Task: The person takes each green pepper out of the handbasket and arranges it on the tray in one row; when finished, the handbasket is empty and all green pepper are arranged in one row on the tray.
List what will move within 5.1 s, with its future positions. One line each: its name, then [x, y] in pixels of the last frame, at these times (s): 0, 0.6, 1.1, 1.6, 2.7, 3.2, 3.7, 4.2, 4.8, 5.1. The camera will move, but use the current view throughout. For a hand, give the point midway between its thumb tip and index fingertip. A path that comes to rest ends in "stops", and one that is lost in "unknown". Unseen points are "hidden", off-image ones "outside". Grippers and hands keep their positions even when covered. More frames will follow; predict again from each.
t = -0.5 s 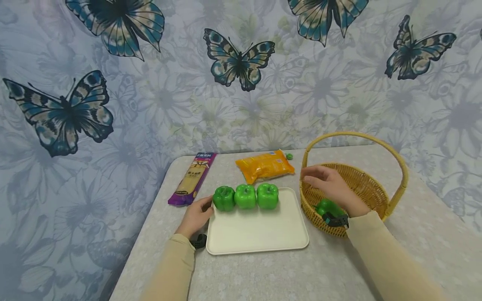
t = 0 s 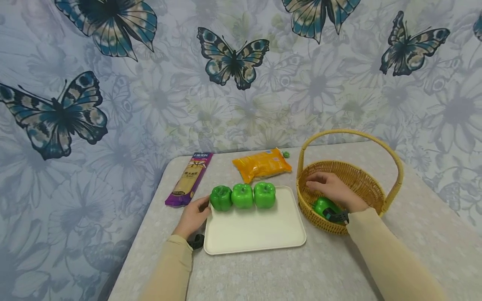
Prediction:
green bell pepper: [324, 207] [323, 207] [323, 203] [322, 203] [320, 202] [319, 199] [318, 195] [317, 189] stops
right hand: [300, 182] [299, 191] [306, 181] [303, 184] [301, 188] [301, 186] [304, 179] [307, 176] [304, 179] [304, 180]

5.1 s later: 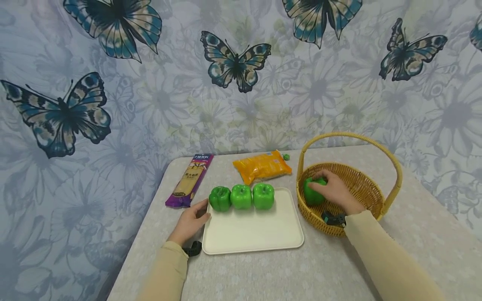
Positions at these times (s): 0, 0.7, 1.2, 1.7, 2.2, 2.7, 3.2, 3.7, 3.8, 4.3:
green bell pepper: [316, 191] [315, 190] [315, 190] [315, 187] [314, 175] [290, 185] [284, 192] [283, 195] [283, 194] hidden
right hand: [304, 182] [304, 179] [303, 180] [305, 175] [308, 164] [279, 177] [273, 184] [273, 189] [272, 190] unknown

